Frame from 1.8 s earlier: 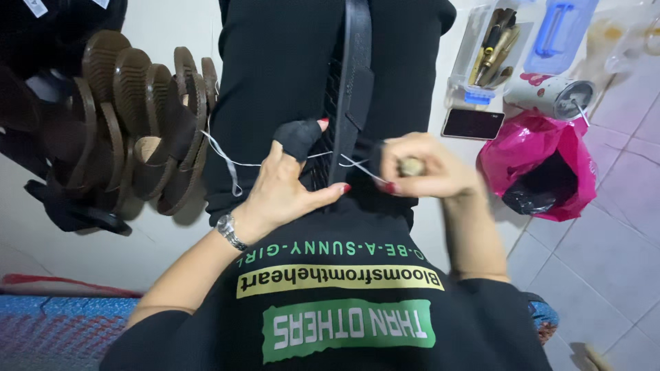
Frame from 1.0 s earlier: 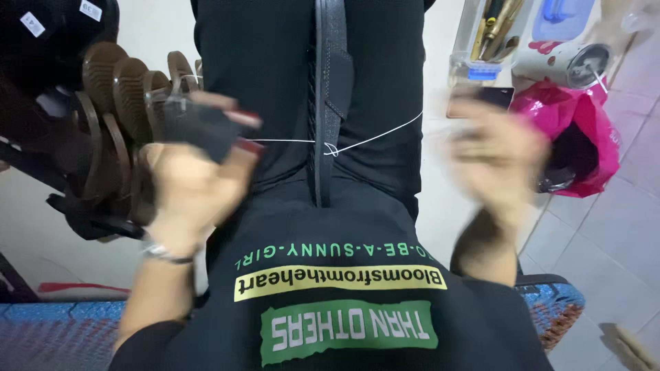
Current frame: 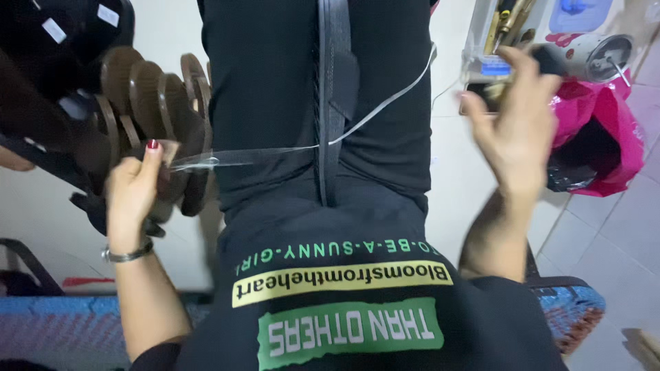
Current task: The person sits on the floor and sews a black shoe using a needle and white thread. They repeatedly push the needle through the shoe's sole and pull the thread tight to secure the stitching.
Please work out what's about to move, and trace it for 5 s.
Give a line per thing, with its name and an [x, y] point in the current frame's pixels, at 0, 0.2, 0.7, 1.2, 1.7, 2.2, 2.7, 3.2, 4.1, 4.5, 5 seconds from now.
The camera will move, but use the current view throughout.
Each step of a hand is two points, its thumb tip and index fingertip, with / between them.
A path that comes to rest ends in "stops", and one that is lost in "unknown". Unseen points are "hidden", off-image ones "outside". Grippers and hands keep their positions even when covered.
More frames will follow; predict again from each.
wooden-handled sewing awl: [493, 93] [444, 127] [380, 121] [373, 141] [371, 146] [358, 143] [346, 140] [399, 150] outside [404, 160] [399, 103]
left hand: [157, 147]/[145, 191] [284, 151]/[255, 120] [326, 172]/[317, 113] [300, 196]/[274, 77] [330, 200]/[321, 85] [292, 174]/[279, 172] [331, 177]/[314, 151] [336, 179]/[304, 122] [129, 122]/[102, 113] [301, 201]/[313, 183] [287, 226]/[260, 243]
right hand: [459, 100]/[504, 57] [400, 135]/[408, 89] [355, 132]/[364, 75] [369, 163]/[339, 138] [374, 168]/[348, 143] [356, 158]/[375, 153] [359, 154]/[344, 142] [363, 169]/[362, 161] outside [375, 174]/[374, 170] [368, 96]/[375, 103]

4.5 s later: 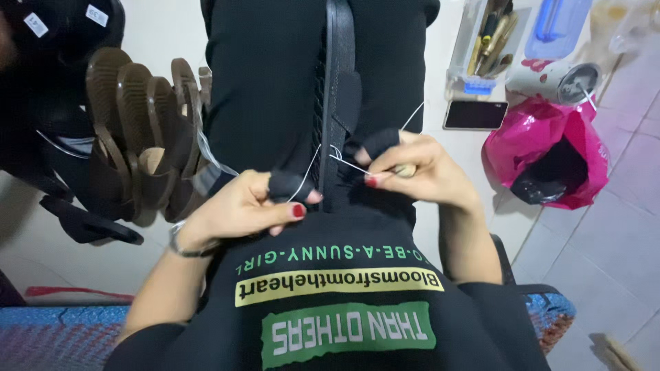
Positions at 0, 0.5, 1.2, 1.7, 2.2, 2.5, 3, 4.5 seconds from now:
wooden-handled sewing awl: [402, 169] [400, 115] [382, 145] [380, 145] [362, 142] [363, 142] [359, 138] [402, 127]
white sewing thread: [334, 155] [329, 149] [339, 148] [339, 148] [332, 148] [323, 142] [320, 140] [348, 121]
left hand: [303, 202]/[314, 186] [282, 228]/[255, 244] [321, 196]/[321, 83] [332, 199]/[332, 91] [307, 163]/[284, 138] [314, 164]/[318, 140] [308, 150]/[315, 132] [351, 161]/[313, 147]
right hand: [373, 180]/[373, 176] [371, 107]/[377, 114] [377, 162]/[354, 138] [375, 160]/[350, 139] [366, 155]/[369, 140] [367, 161]/[368, 146] [370, 153]/[353, 133] [391, 150]/[389, 139]

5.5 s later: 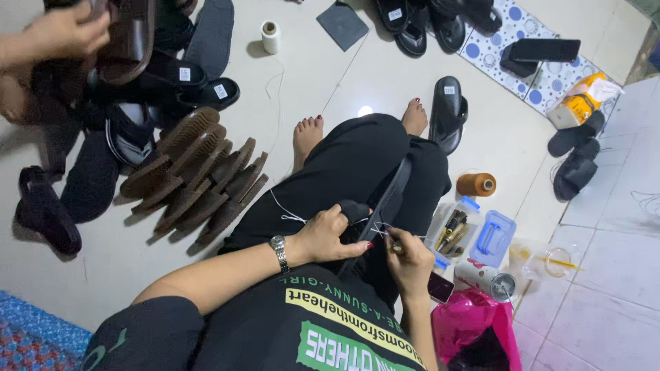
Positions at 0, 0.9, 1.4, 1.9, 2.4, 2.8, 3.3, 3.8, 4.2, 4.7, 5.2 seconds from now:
left hand: [373, 252]/[358, 222] [366, 247]/[370, 212] [364, 247]/[370, 210] [364, 246]/[369, 210] [366, 247]/[372, 210] [370, 247]/[376, 209] [369, 246]/[374, 208] [364, 248]/[369, 212] [367, 246]/[372, 208] [367, 247]/[368, 212] [370, 247]/[358, 220]

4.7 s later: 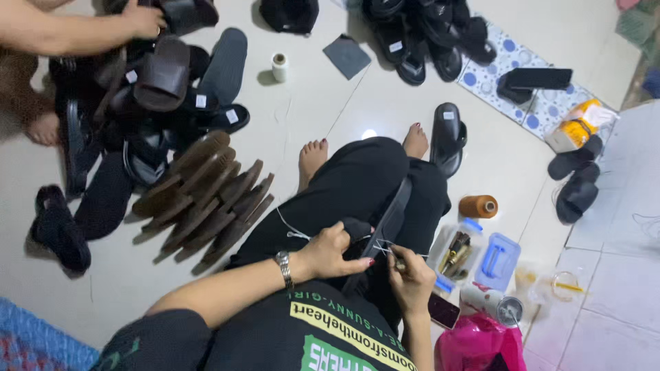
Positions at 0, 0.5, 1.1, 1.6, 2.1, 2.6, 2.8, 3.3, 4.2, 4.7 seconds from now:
wooden-handled sewing awl: [398, 262] [399, 262] [400, 267] [436, 278] [524, 332] [418, 273] [410, 271] [414, 281] [413, 264] [409, 252]
white sewing thread: [381, 244] [380, 244] [381, 246] [381, 247] [370, 245] [374, 246] [377, 246] [375, 247] [367, 247] [377, 238]
left hand: [369, 269]/[370, 235] [372, 269]/[361, 243] [380, 271]/[346, 257] [365, 252]/[345, 256] [231, 173]/[219, 174] [352, 249]/[340, 244] [355, 254]/[341, 252] [349, 273]/[342, 279] [325, 277]/[297, 281] [364, 297]/[342, 265]
right hand: [393, 260]/[392, 257] [393, 259]/[393, 256] [392, 261]/[393, 257] [424, 265]/[425, 261] [515, 334]/[533, 317] [397, 266]/[406, 245] [387, 266]/[401, 243] [390, 275]/[393, 273] [401, 252]/[399, 261] [396, 239]/[393, 249]

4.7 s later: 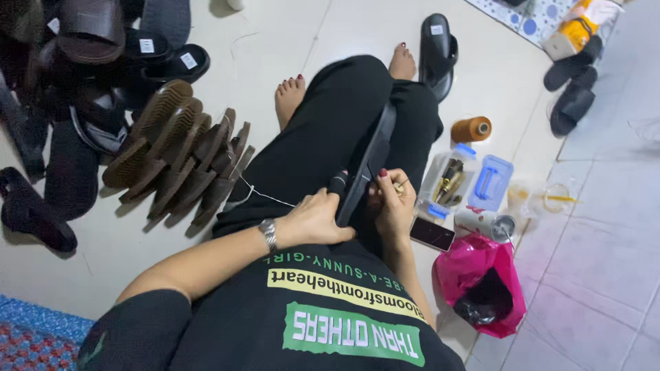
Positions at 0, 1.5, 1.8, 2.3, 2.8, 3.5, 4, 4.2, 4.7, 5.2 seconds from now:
black sandal: [368, 163] [379, 174] [377, 175] [373, 187] [373, 187] [372, 177] [380, 184] [375, 184] [374, 178] [374, 178]
wooden-handled sewing awl: [398, 188] [391, 211] [383, 209] [378, 207] [371, 209] [408, 228] [396, 228] [380, 232] [420, 233] [421, 206]
white sewing thread: [363, 177] [363, 201] [363, 201] [362, 203] [353, 207] [363, 203] [372, 207] [367, 209] [364, 201] [357, 202]
left hand: [356, 240]/[331, 210] [350, 232]/[379, 154] [354, 227]/[378, 158] [347, 199]/[338, 186] [347, 217]/[348, 207] [365, 226]/[364, 171] [367, 231]/[369, 181] [349, 210]/[356, 190] [323, 187]/[323, 177] [319, 223]/[292, 217]
right hand: [383, 176]/[381, 187] [386, 225]/[375, 199] [384, 227]/[374, 201] [377, 219]/[384, 210] [376, 221]/[375, 212] [375, 230]/[378, 224] [406, 237]/[403, 227] [395, 226]/[391, 215] [406, 230]/[418, 207] [407, 201]/[400, 208]

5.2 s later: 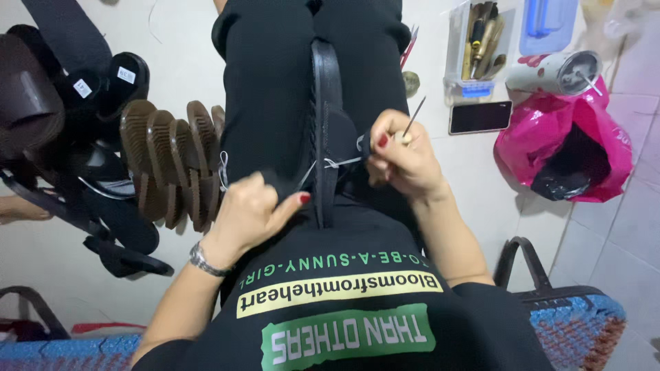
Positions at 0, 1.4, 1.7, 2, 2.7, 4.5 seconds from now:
wooden-handled sewing awl: [402, 135] [369, 163] [352, 159] [349, 151] [388, 174] [391, 155]
white sewing thread: [328, 162] [329, 159] [329, 159] [323, 160] [332, 155] [331, 146]
left hand: [298, 203]/[272, 206] [330, 204]/[324, 101] [316, 190]/[301, 126] [299, 191]/[306, 171] [334, 180]/[307, 127] [301, 184]/[301, 159]
right hand: [379, 140]/[378, 148] [372, 179]/[345, 159] [359, 171]/[343, 155] [361, 171]/[358, 156] [361, 184]/[358, 166] [360, 170]/[362, 141]

